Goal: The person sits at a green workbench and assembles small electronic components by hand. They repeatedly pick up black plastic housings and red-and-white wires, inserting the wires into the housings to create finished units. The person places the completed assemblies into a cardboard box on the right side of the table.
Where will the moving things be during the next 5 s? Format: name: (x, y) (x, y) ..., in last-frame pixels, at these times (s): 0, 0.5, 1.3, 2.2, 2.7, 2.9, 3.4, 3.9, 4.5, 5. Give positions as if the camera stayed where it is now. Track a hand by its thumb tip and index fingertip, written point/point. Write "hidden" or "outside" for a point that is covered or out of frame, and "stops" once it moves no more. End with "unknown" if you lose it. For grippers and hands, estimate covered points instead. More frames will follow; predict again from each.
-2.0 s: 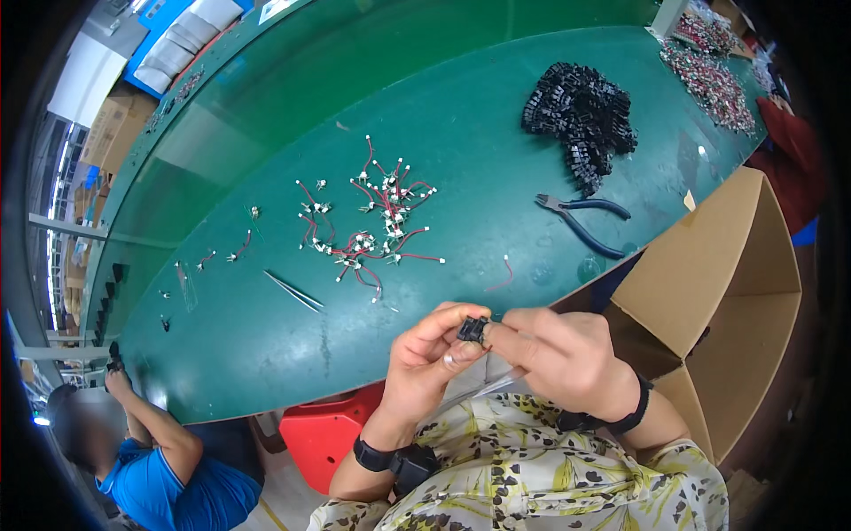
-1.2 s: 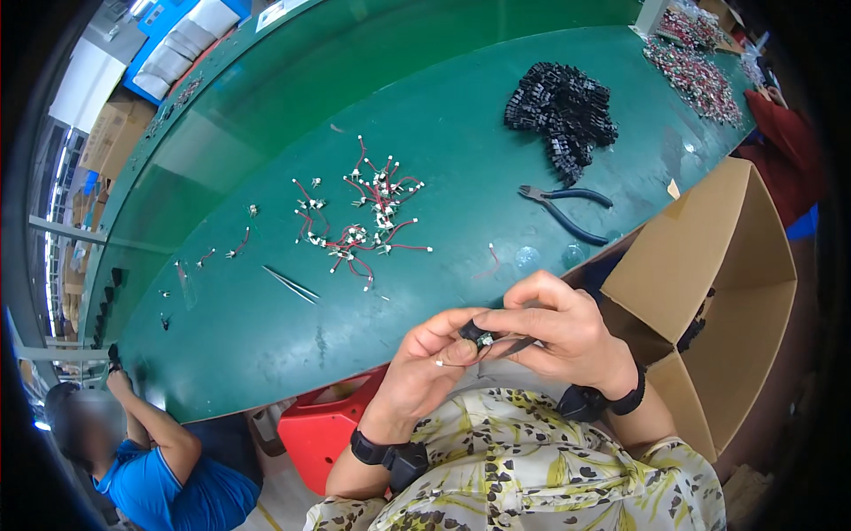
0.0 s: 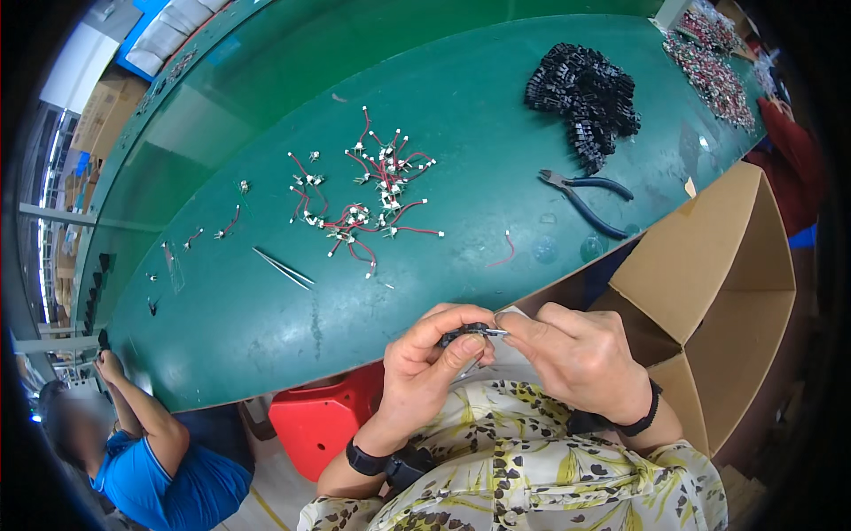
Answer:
metal tweezers: (497, 332) (495, 314) (481, 309) (463, 317) (495, 315) (488, 312) (453, 225) (451, 234) (526, 286) (556, 324)
small black plastic housing: (475, 328) (462, 309) (471, 311) (163, 322) stops
small black plastic housing: (448, 339) (435, 322) hidden (400, 306) (446, 310) (442, 318) (383, 297) (377, 283) (447, 295) (462, 305)
red wire with small circuit board: (476, 333) (462, 316) hidden hidden hidden hidden hidden hidden hidden hidden
red wire with small circuit board: hidden hidden hidden hidden (390, 231) (390, 231) (390, 231) (408, 245) (473, 304) (500, 318)
left hand: (477, 343)/(484, 316) (461, 321)/(466, 295) (467, 320)/(463, 294) (362, 292)/(408, 260) (423, 312)/(449, 274) (422, 310)/(439, 269) (400, 315)/(382, 275) (375, 300)/(376, 261) (456, 312)/(447, 269) (466, 327)/(466, 278)
right hand: (525, 342)/(514, 322) (509, 327)/(502, 302) (493, 319)/(487, 301) (448, 338)/(440, 294) (467, 334)/(451, 285) (462, 337)/(450, 295) (428, 257)/(435, 237) (423, 258)/(427, 238) (499, 316)/(491, 289) (517, 327)/(513, 303)

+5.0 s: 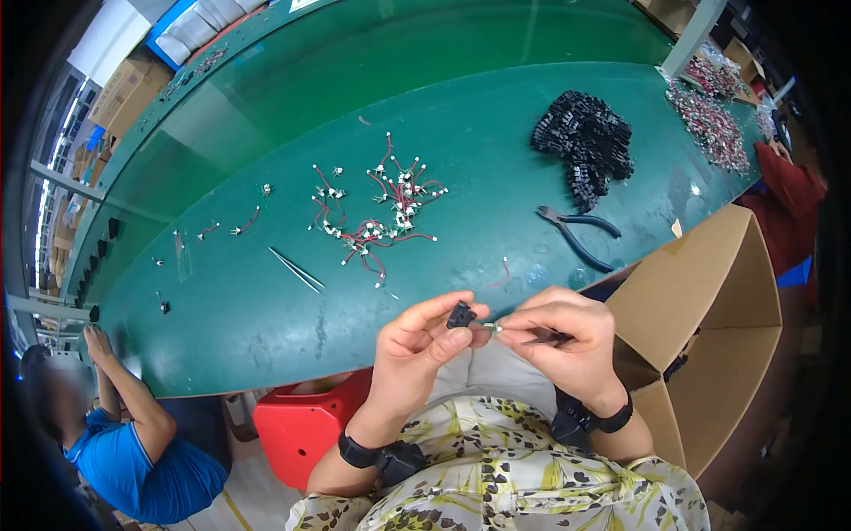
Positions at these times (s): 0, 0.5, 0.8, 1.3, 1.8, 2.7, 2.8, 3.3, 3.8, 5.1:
metal tweezers: (543, 339) (498, 357) (495, 358) (493, 364) (487, 358) (479, 375) (481, 373) (493, 359) (488, 362) (522, 326)
small black plastic housing: (460, 316) (470, 314) (476, 316) (474, 320) (464, 321) (465, 323) (465, 320) (467, 318) (464, 318) (435, 338)
red wire with small circuit board: (493, 328) (480, 318) (484, 320) (482, 328) (473, 329) (469, 335) (470, 334) (472, 328) (466, 324) (454, 345)
left hand: (462, 336)/(465, 294) (460, 334)/(475, 298) (474, 339)/(479, 298) (468, 341)/(483, 308) (463, 339)/(474, 307) (455, 339)/(471, 311) (459, 335)/(473, 309) (456, 330)/(472, 307) (457, 333)/(473, 306) (443, 347)/(450, 314)
right hand: (508, 339)/(505, 317) (514, 334)/(500, 314) (520, 339)/(504, 316) (509, 346)/(500, 319) (500, 340)/(488, 321) (496, 350)/(485, 328) (494, 343)/(484, 323) (493, 340)/(487, 321) (489, 338)/(479, 322) (516, 349)/(507, 313)

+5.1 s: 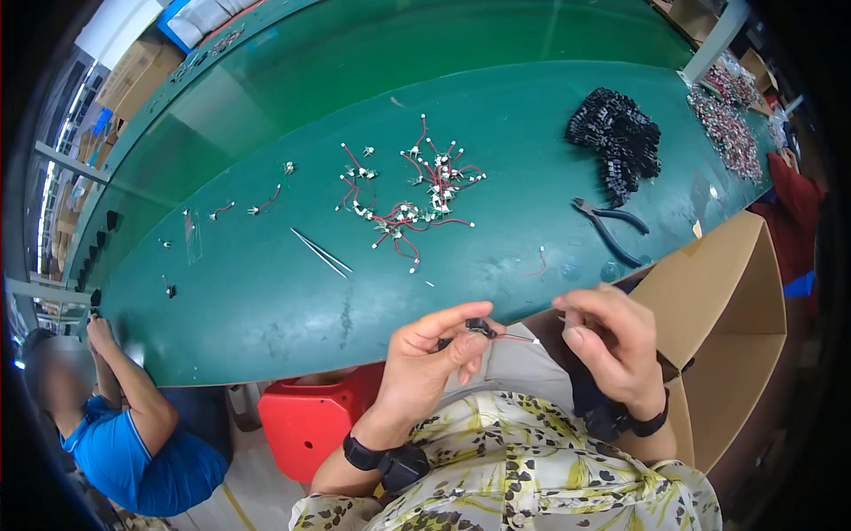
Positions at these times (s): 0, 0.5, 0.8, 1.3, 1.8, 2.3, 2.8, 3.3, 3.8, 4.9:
metal tweezers: (564, 316) (506, 334) (504, 331) (526, 321) (585, 255) (624, 203) (605, 158) (571, 183) (457, 217) (514, 270)
small black plastic housing: (477, 327) (486, 318) (489, 312) (470, 313) (439, 319) (167, 278) stops
small black plastic housing: (444, 344) (449, 345) (451, 344) (427, 341) (357, 336) (301, 329) (455, 300) (454, 301) (444, 303) (461, 279)
row of stacked black housings: hidden hidden hidden hidden hidden hidden (581, 171) (573, 181) (563, 187) (563, 187)
red wire with small circuit board: (493, 335) (485, 334) (486, 329) (473, 325) (443, 326) hidden hidden hidden hidden hidden
red wire with small circuit board: hidden hidden hidden hidden hidden hidden hidden hidden (433, 213) (477, 293)
left hand: (480, 338)/(486, 304) (485, 341)/(487, 313) (488, 337)/(491, 314) (479, 335)/(464, 299) (429, 340)/(413, 309) (318, 341)/(297, 282) (462, 316)/(459, 274) (464, 319)/(455, 274) (448, 315)/(449, 278) (449, 297)/(452, 257)
right hand: (556, 339)/(551, 303) (526, 344)/(522, 320) (518, 344)/(517, 320) (520, 334)/(513, 309) (462, 325)/(454, 322) (643, 214)/(626, 192) (602, 177)/(596, 157) (587, 190)/(561, 170) (451, 235)/(453, 215) (509, 290)/(495, 302)

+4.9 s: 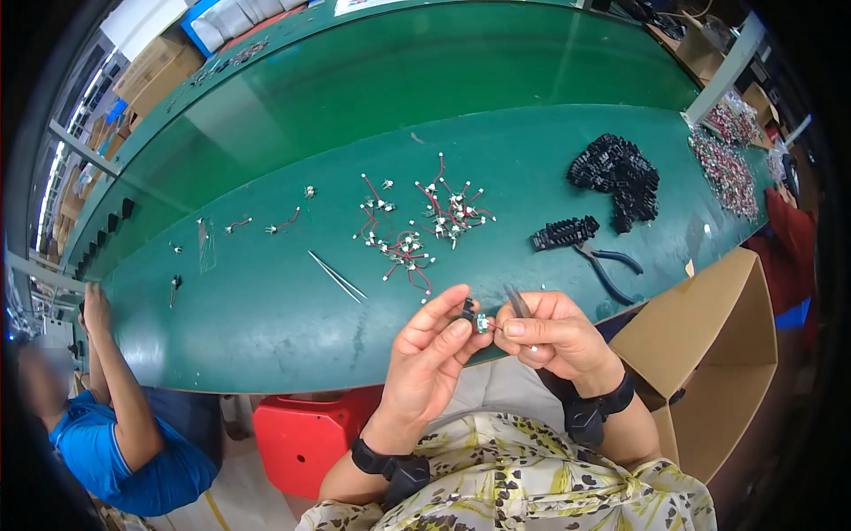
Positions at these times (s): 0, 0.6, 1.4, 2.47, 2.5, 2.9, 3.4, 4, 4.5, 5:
metal tweezers: (519, 305) (533, 343) (534, 346) (531, 332) (531, 332) (506, 341) (504, 340) (508, 339) (500, 340) (515, 324)
small black plastic housing: (469, 311) (510, 317) (520, 313) (511, 327) (509, 328) (504, 318) (507, 313) (489, 320) (499, 322) (399, 313)
red wire with small circuit board: (484, 324) (501, 333) (505, 331) (494, 346) (493, 346) (487, 342) (489, 342) (478, 340) (486, 345) hidden
left hand: (458, 326)/(462, 289) (485, 342)/(479, 301) (488, 348)/(489, 307) (486, 352)/(492, 318) (487, 354)/(493, 321) (486, 350)/(490, 320) (491, 348)/(492, 323) (486, 348)/(487, 323) (491, 352)/(493, 328) (380, 331)/(370, 302)
right hand: (514, 322)/(499, 332) (520, 345)/(513, 323) (522, 346)/(517, 325) (505, 346)/(508, 329) (504, 347)/(506, 330) (525, 349)/(523, 337) (525, 351)/(523, 336) (518, 348)/(518, 336) (517, 346)/(518, 339) (525, 334)/(528, 326)

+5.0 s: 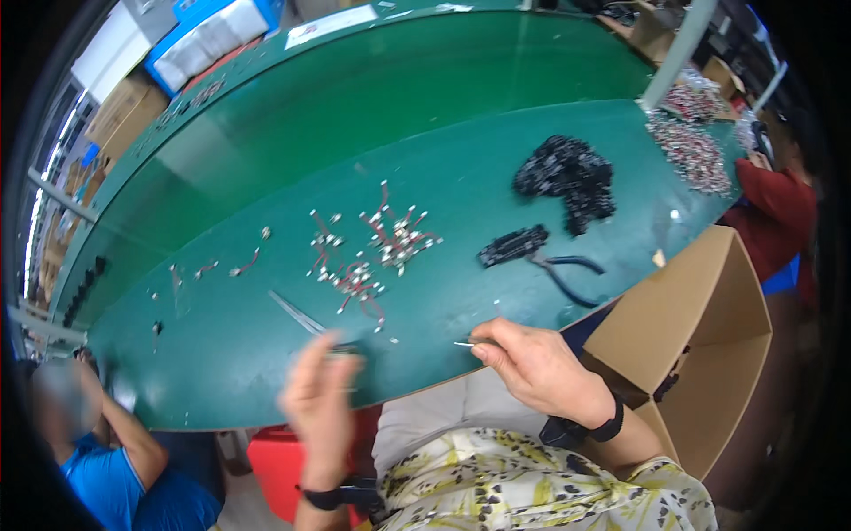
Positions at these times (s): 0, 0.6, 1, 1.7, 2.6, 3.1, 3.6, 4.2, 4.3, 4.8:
metal tweezers: (471, 344) (524, 250) (516, 269) (506, 280) (483, 294) (454, 212) (482, 291) (499, 383) (498, 390) (496, 379)
small black plastic housing: (343, 348) (154, 331) stops
small black plastic housing: hidden hidden (472, 269) (427, 314) (421, 361) (416, 347) (399, 322) (420, 351) (421, 348) (437, 350)
row of stacked black housings: (513, 246) (513, 254) (506, 269) (505, 279) (486, 256) stops
red wire with small circuit board: hidden hidden hidden hidden hidden (414, 228) (420, 300) (441, 365) (442, 362) (455, 362)
left hand: (343, 362)/(330, 335) (484, 309)/(469, 257) (484, 288)/(475, 254) (417, 318)/(423, 286) (408, 374)/(419, 342) (409, 363)/(417, 331) (394, 335)/(398, 307) (428, 368)/(415, 336) (430, 366)/(417, 334) (442, 370)/(429, 336)
right hand: (481, 353)/(485, 343) (520, 265)/(513, 238) (507, 281)/(499, 253) (500, 293)/(485, 261) (460, 314)/(455, 295) (437, 227)/(445, 224) (454, 313)/(449, 301) (493, 373)/(470, 362) (480, 378)/(466, 363) (471, 375)/(466, 358)

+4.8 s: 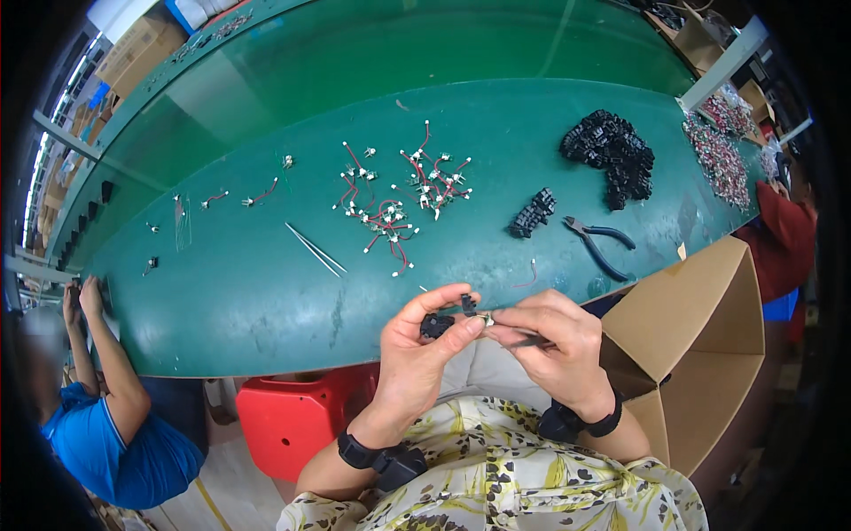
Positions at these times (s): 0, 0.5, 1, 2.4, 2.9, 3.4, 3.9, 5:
metal tweezers: (529, 341) (518, 372) (517, 376) (505, 331) (496, 326) (508, 320) (489, 343) (497, 325)
small black plastic housing: (468, 304) (494, 315) (506, 323) (490, 310) (493, 305) (476, 308) (480, 340) (172, 278)
small bunch of black housings: (436, 325) (459, 331) (457, 340) (443, 336) (446, 336) (430, 334) (429, 362) (449, 320)
red wire with small circuit board: (487, 319) (497, 323) (501, 334) (481, 331) (484, 328) (469, 324) (477, 347) hidden
left hand: (472, 326)/(461, 288) (471, 331)/(488, 296) (489, 350)/(498, 314) (481, 341)/(483, 307) (484, 332)/(484, 313) (473, 335)/(462, 305) (478, 358)/(474, 333) (410, 281)/(468, 273)
right hand: (502, 334)/(502, 314) (525, 345)/(512, 317) (531, 351)/(523, 329) (516, 340)/(516, 329) (510, 336)/(511, 323) (507, 337)/(502, 313) (495, 350)/(491, 338) (473, 342)/(465, 299)

